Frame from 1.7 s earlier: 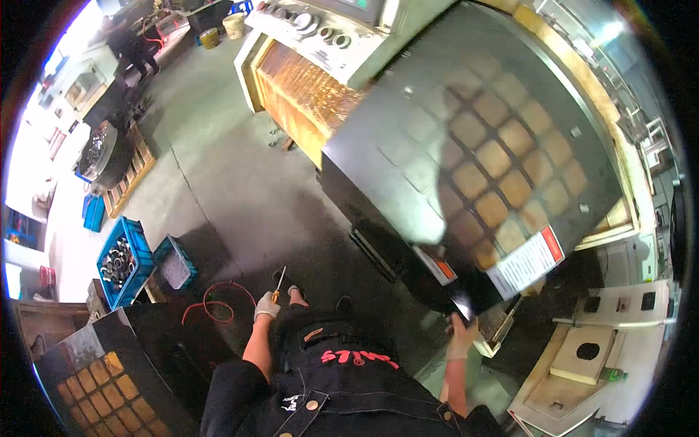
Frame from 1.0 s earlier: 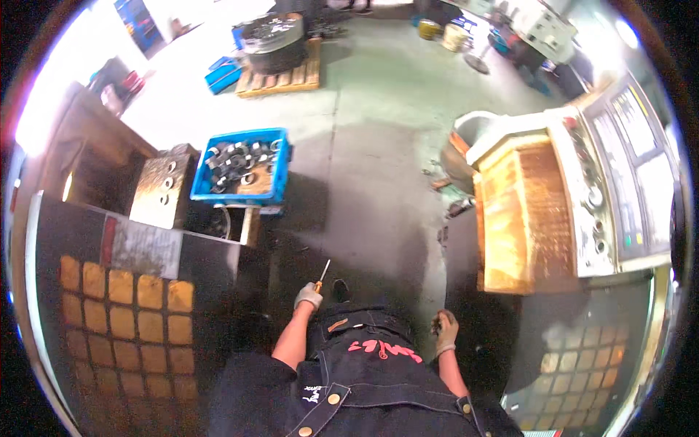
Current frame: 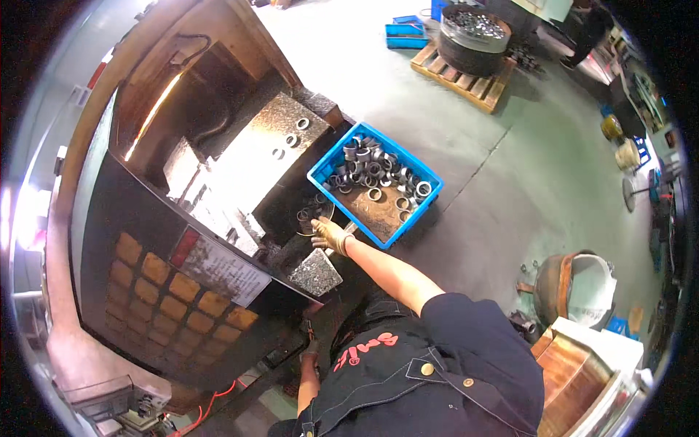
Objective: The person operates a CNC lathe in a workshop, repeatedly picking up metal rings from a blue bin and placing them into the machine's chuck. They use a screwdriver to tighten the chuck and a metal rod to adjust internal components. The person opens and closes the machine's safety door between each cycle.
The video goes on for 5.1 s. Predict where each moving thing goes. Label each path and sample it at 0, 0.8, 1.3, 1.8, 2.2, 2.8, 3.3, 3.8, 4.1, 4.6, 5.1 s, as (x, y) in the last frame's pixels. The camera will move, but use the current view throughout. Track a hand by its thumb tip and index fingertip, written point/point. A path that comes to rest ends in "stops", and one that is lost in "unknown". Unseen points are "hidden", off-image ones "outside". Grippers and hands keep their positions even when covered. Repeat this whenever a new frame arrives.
orange-handled screwdriver: (310, 331) (335, 364) (330, 353) (322, 351) (325, 368) (327, 381) (314, 375) (305, 377) (276, 346) (194, 310) (192, 293)
black sliding lathe door with amber grid window: (180, 295) (180, 295) (180, 295) (180, 295) (181, 292) (178, 289) (161, 344) (161, 357) (135, 356) stops
small metal ring: hidden hidden (371, 167) (299, 230) (285, 258) (269, 290) (257, 315) (221, 351) (222, 315) (177, 258) (175, 247)
left hand: (321, 348)/(314, 344) (343, 365)/(339, 363) (339, 365)/(337, 362) (331, 357)/(329, 355) (333, 374)/(331, 372) (334, 385)/(333, 384) (324, 380)/(323, 379) (314, 387)/(310, 384) (287, 356)/(284, 356) (205, 316)/(206, 320) (198, 301)/(199, 306)
right hand: (311, 223)/(314, 223) (355, 183)/(348, 174) (369, 172)/(368, 171) (306, 246)/(303, 241) (333, 240)/(320, 235) (328, 243)/(319, 231) (257, 321)/(259, 319) (221, 358)/(222, 354) (220, 324)/(221, 321) (171, 259)/(179, 253) (171, 251)/(176, 242)

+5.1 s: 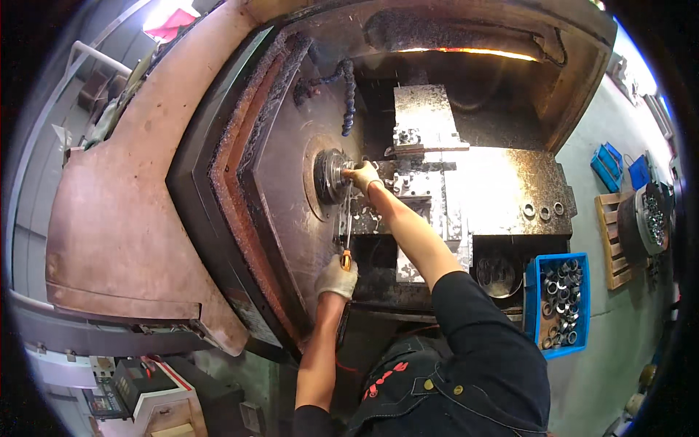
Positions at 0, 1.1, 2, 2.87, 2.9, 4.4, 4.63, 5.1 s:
orange-handled screwdriver: (347, 245) (351, 239) (341, 240) (298, 384) (291, 388) (217, 340) (226, 350) (229, 343)
black sliding lathe door with amber grid window: (218, 262) (218, 262) (218, 262) (218, 262) (218, 262) (218, 262) (218, 262) (250, 319)
small metal ring: (349, 173) (354, 178) (353, 183) (342, 172) (342, 171) (320, 197) (315, 208) (303, 237)
small metal ring: (347, 173) (347, 176) (349, 189) hidden hidden hidden hidden hidden
left hand: (351, 262)/(340, 263) (356, 251)/(343, 254) (346, 256)/(339, 256) (317, 384)/(314, 376) (310, 388)/(306, 380) (228, 357)/(214, 342) (230, 356)/(218, 348) (233, 355)/(224, 347)
right hand: (343, 173)/(354, 168) (349, 171)/(345, 178) (345, 175)/(346, 174) (343, 178)/(344, 169) (342, 179)/(344, 169) (350, 174)/(352, 164) (336, 262)/(330, 255) (323, 358)/(325, 334)

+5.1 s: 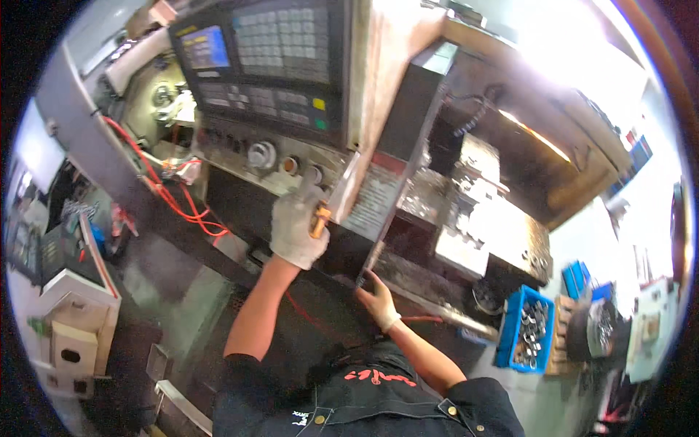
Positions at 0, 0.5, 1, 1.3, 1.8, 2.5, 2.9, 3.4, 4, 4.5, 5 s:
orange-handled screwdriver: (330, 205) (317, 196) (348, 334) (412, 338) (456, 395) (409, 410) (375, 431) outside outside outside outside
black sliding lathe door with amber grid window: (377, 191) (366, 196) (436, 203) (521, 251) (531, 293) stops
small metal ring: hidden hidden hidden hidden (493, 407) outside outside outside outside outside outside
left hand: (319, 222)/(319, 207) (307, 215)/(312, 198) (358, 352)/(354, 341) (407, 359)/(413, 346) (445, 395)/(450, 391) (398, 403)/(404, 402) (372, 421)/(376, 420) outside outside outside outside
right hand: (357, 290)/(364, 270) (340, 289)/(343, 270) (401, 318)/(401, 301) (460, 342)/(458, 328) (504, 408)/(500, 403) outside outside outside outside outside outside

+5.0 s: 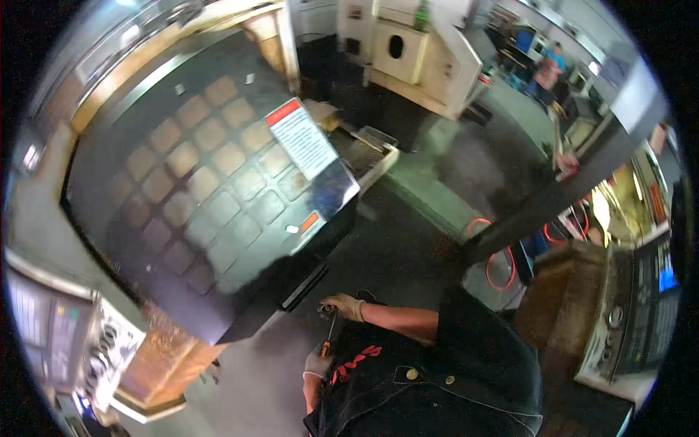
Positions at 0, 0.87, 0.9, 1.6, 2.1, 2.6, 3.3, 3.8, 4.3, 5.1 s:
orange-handled screwdriver: (329, 339) (329, 308) (324, 310) (307, 387) (298, 363) (302, 374) (308, 390) (300, 377) (308, 358) (298, 362)
grey sliding lathe door with grid window and warning label: (213, 186) (213, 186) (213, 186) (206, 179) (175, 216) (166, 227) (148, 257) (134, 279) (138, 269) (136, 250)
small metal ring: (328, 309) (370, 242) (370, 235) (347, 179) (313, 208) (300, 217) (269, 242) (242, 274) (235, 274) (235, 263)
left hand: (333, 352)/(326, 341) (333, 323)/(325, 316) (330, 324)/(322, 318) (317, 376)/(311, 376) (309, 368)/(304, 366) (320, 381)/(316, 380) (321, 391)/(317, 390) (310, 378)/(304, 377) (317, 364)/(309, 363) (310, 370)/(301, 366)
right hand: (330, 315)/(319, 304) (366, 249)/(360, 247) (367, 240)/(360, 239) (347, 182)/(341, 181) (313, 211)/(307, 210) (299, 220)/(297, 215) (264, 250)/(264, 249) (238, 282)/(240, 276) (234, 282)/(232, 283) (234, 268)/(231, 271)

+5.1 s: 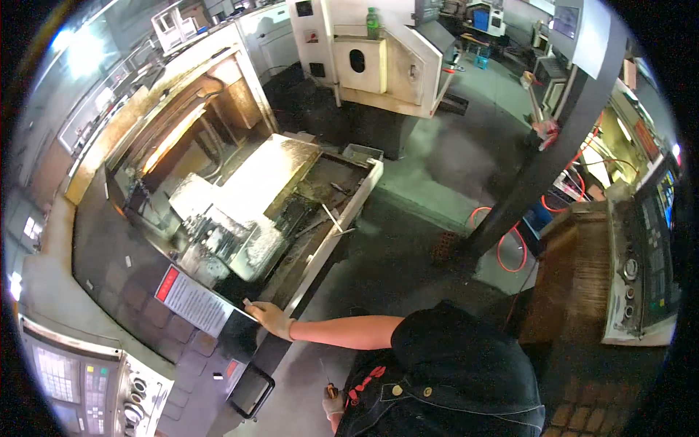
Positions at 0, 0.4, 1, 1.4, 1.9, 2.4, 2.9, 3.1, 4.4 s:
orange-handled screwdriver: (329, 385) (328, 373) (264, 302) (216, 262) (220, 262) (213, 260) (240, 288) (243, 295) (195, 278)
grey sliding lathe door with grid window and warning label: (153, 306) (149, 321) (149, 345) stops
small metal ring: (247, 303) (241, 303) (276, 235) (301, 228) (310, 233) (298, 248) (254, 244) (218, 244) (182, 252)
left hand: (341, 390)/(333, 387) (340, 377)/(331, 375) (280, 303)/(273, 307) (227, 269)/(225, 275) (231, 269)/(227, 273) (227, 264)/(225, 270) (252, 289)/(246, 293) (256, 301)/(249, 306) (206, 280)/(203, 283)
right hand: (247, 307)/(245, 311) (247, 312)/(248, 322) (284, 262)/(283, 269) (309, 250)/(311, 259) (317, 254)/(316, 260) (308, 266)/(308, 271) (270, 266)/(267, 270) (232, 265)/(231, 267) (189, 252)/(189, 250)

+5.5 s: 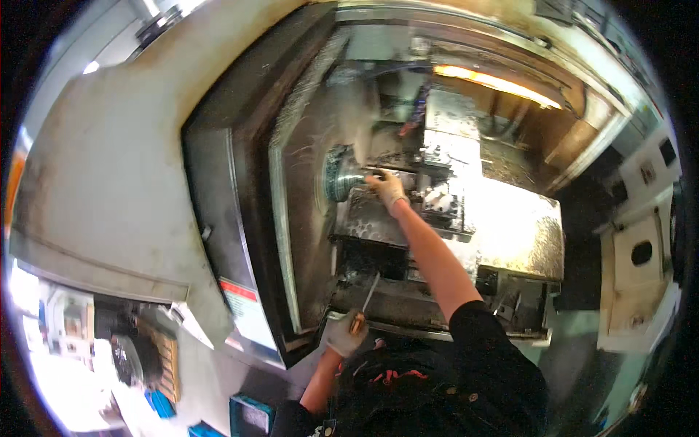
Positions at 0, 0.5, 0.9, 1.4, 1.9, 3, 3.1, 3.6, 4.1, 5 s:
orange-handled screwdriver: (364, 309) (183, 364) (185, 341) (175, 349) (185, 343) (307, 414) (318, 429) (315, 430) outside outside
grey sliding lathe door with grid window and warning label: (224, 235) (224, 235) (224, 235) (224, 235) (224, 235) (288, 292) (315, 308) (393, 295) (339, 398) hidden
small metal ring: (369, 178) (362, 175) (364, 175) (352, 182) (347, 187) hidden hidden hidden hidden hidden
small metal ring: hidden hidden hidden hidden hidden (384, 374) (417, 384) (355, 412) (301, 429) outside
left hand: (353, 330)/(349, 319) (202, 376)/(189, 362) (198, 353)/(187, 335) (178, 353)/(160, 335) (194, 348)/(175, 337) (322, 412)/(302, 407) (332, 427)/(318, 424) (324, 435)/(315, 432) outside outside
right hand: (345, 186)/(350, 177) (356, 181)/(362, 167) (362, 180)/(366, 164) (344, 194)/(355, 172) (302, 323)/(301, 309) (372, 380)/(363, 364) (403, 387)/(394, 371) (514, 363)/(519, 340) (302, 400)/(298, 396) outside

